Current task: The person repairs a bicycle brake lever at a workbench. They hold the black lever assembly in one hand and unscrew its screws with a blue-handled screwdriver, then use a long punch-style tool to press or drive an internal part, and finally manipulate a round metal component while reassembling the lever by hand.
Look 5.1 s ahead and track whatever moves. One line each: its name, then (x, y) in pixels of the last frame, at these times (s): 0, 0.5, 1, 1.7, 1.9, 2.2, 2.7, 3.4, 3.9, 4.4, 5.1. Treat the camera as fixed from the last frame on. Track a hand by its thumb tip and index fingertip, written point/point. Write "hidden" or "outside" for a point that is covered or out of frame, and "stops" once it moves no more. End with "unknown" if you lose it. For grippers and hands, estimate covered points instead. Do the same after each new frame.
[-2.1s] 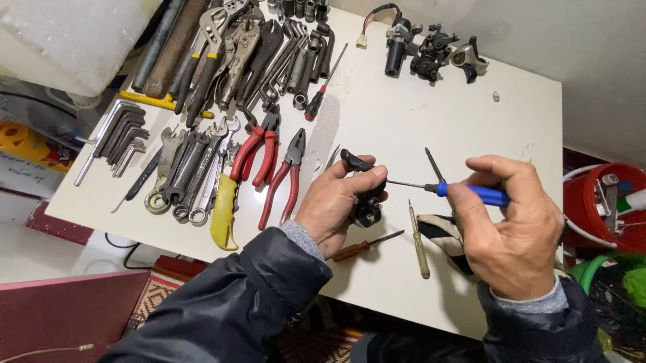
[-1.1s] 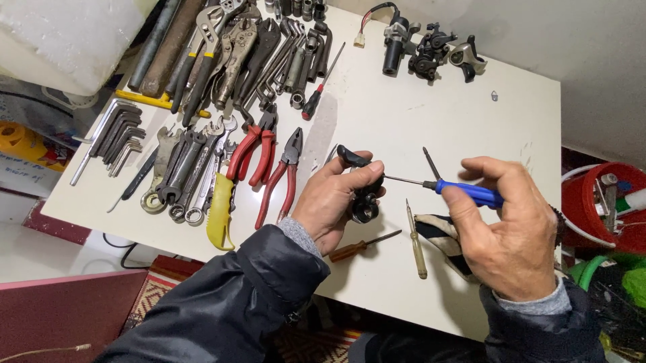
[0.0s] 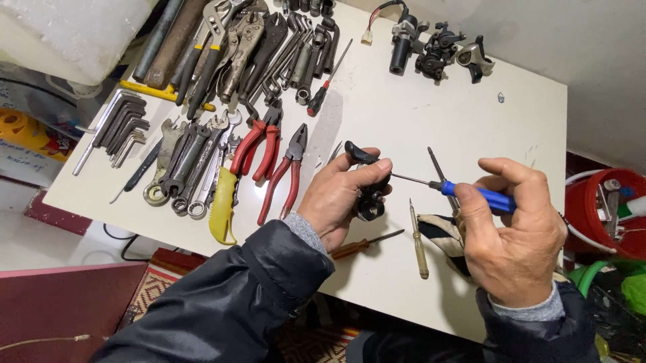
black brake lever assembly: (369, 185) (368, 184) (367, 184) (367, 180) (370, 181) (371, 170) (377, 171) (381, 174) stops
blue-handled screwdriver: (452, 189) (450, 190) (449, 191) (448, 189) (449, 192) (467, 194) (455, 204) (455, 206) (458, 207) (456, 207) (447, 208)
left hand: (385, 163)/(377, 156) (385, 162)/(377, 154) (384, 162)/(376, 154) (385, 159)/(374, 159) (387, 162)/(378, 160) (371, 139)/(375, 155) (375, 142)/(383, 158) (382, 145)/(387, 160) (382, 144)/(390, 159) (384, 146)/(391, 161) (384, 151)/(384, 158)
right hand: (463, 186)/(487, 162) (458, 196)/(475, 166) (459, 187)/(473, 168) (458, 189)/(475, 169) (460, 187)/(474, 171) (476, 198)/(494, 180) (460, 208)/(473, 192) (459, 209)/(473, 194) (468, 210)/(481, 194) (464, 209)/(476, 194) (455, 210)/(465, 190)

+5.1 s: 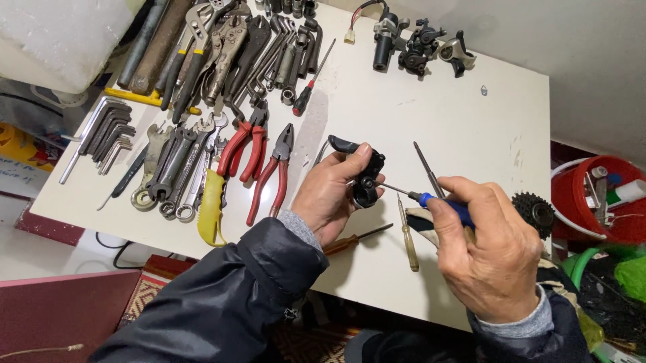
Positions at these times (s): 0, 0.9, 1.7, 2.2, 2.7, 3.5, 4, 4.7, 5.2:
blue-handled screwdriver: (428, 200) (427, 203) (427, 203) (423, 200) (420, 203) (422, 204) (423, 205) (425, 204) (449, 192)
right hand: (436, 201)/(445, 181) (429, 211)/(437, 184) (434, 205)/(443, 202) (421, 216)/(435, 191) (429, 207)/(440, 193) (427, 215)/(433, 189) (429, 210)/(438, 194) (429, 216)/(434, 192) (454, 198)/(467, 183)

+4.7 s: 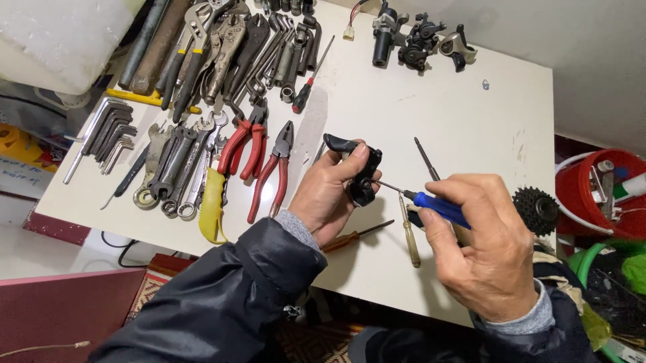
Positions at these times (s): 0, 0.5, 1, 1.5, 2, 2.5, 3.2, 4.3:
black brake lever assembly: (362, 171) (362, 171) (364, 173) (363, 173) (362, 174) (356, 174) (355, 159) (361, 158)
blue-handled screwdriver: (424, 200) (448, 187) (439, 188) (433, 189) (434, 187) (426, 192) (419, 193) (420, 201)
left hand: (366, 147)/(363, 146) (363, 146)/(367, 153) (368, 147)/(368, 156) (370, 146)/(368, 152) (373, 152)/(367, 152) (371, 156)/(364, 155) (375, 158)/(371, 137) (382, 172)/(384, 138)
right hand: (428, 211)/(433, 186) (453, 193)/(466, 177) (441, 196)/(454, 179) (437, 196)/(442, 183) (441, 195)/(444, 180) (433, 194)/(435, 192) (424, 199)/(427, 196) (418, 212)/(428, 201)

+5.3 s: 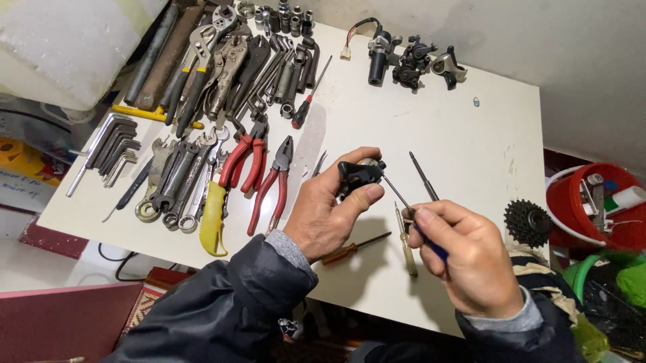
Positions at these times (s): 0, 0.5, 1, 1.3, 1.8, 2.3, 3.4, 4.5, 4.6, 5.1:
black brake lever assembly: (356, 175) (354, 174) (355, 178) (350, 179) (350, 178) (344, 168) (348, 177) stops
blue-handled screwdriver: (415, 217) (411, 210) (412, 215) (409, 218) (406, 223) (412, 215) (403, 221) (393, 225) (395, 224) (402, 222)
left hand: (376, 189)/(378, 154) (373, 186)/(373, 156) (373, 190)/(375, 159) (368, 193)/(369, 161) (368, 191)/(371, 160) (360, 169)/(360, 141) (342, 146)/(361, 152) (364, 172)/(365, 157) stops
right hand: (422, 215)/(408, 216) (410, 216)/(410, 207) (410, 216)/(409, 208) (414, 210)/(406, 210) (411, 211)/(407, 227) (416, 205)/(404, 202) (397, 229)/(393, 209) (391, 228)/(385, 217) (392, 230)/(384, 217) (395, 228)/(398, 219)

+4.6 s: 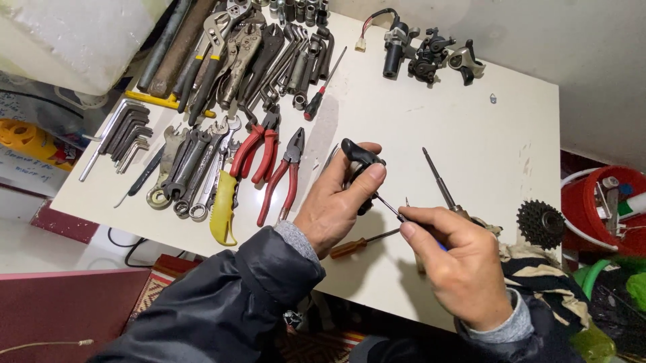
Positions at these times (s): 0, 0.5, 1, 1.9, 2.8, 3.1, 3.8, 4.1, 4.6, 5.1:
black brake lever assembly: (361, 169) (361, 169) (363, 174) (360, 171) (361, 177) (361, 178) (359, 180) (367, 182) stops
blue-handled screwdriver: (409, 222) (415, 220) (415, 225) (408, 225) (408, 229) (410, 232) (431, 213) (430, 212) stops
left hand: (377, 170)/(379, 152) (377, 167)/(382, 149) (379, 174)/(384, 156) (378, 174)/(381, 158) (378, 181)/(379, 165) (377, 182)/(381, 165) (353, 145)/(374, 166) (365, 151)/(380, 172) (371, 152)/(381, 173) (373, 157)/(377, 178)
right hand: (406, 228)/(398, 214) (408, 225)/(411, 217) (406, 231)/(414, 223) (408, 227)/(405, 224) (405, 232)/(399, 226) (409, 227)/(403, 232) (426, 223)/(425, 209) (419, 220)/(425, 206) (421, 217)/(427, 208) (421, 212)/(425, 204)

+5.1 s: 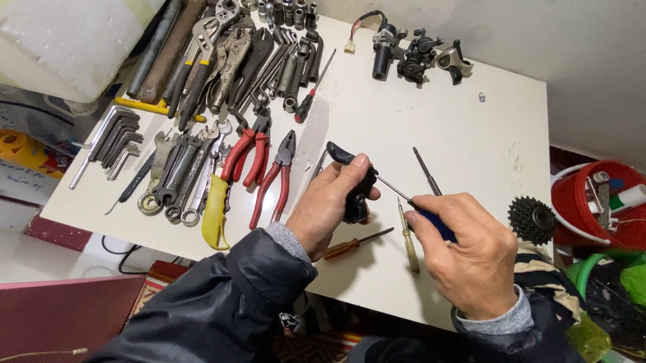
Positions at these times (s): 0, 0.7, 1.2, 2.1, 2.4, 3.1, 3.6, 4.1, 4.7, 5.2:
black brake lever assembly: (356, 185) (350, 181) (351, 179) (346, 176) (352, 179) (356, 181) (355, 181) (356, 182) (350, 177) (349, 175)
blue-handled screwdriver: (416, 206) (410, 218) (410, 216) (408, 219) (404, 223) (404, 225) (406, 227) (406, 228) (399, 231) (395, 229)
left hand: (362, 156)/(367, 177) (367, 178)/(366, 180) (370, 176)/(369, 173) (343, 143)/(357, 171) (352, 144)/(364, 172) (357, 148)/(367, 175) (356, 147)/(364, 174) (359, 149)/(367, 178) (368, 164)/(366, 166) (368, 168)/(365, 171)
right hand: (411, 209)/(414, 201) (404, 221)/(407, 218) (407, 220)/(406, 219) (402, 230)/(401, 216) (398, 230)/(400, 217) (397, 229)/(400, 217) (399, 231)/(401, 218) (398, 232)/(399, 219) (391, 234)/(391, 224) (397, 226)/(387, 232)

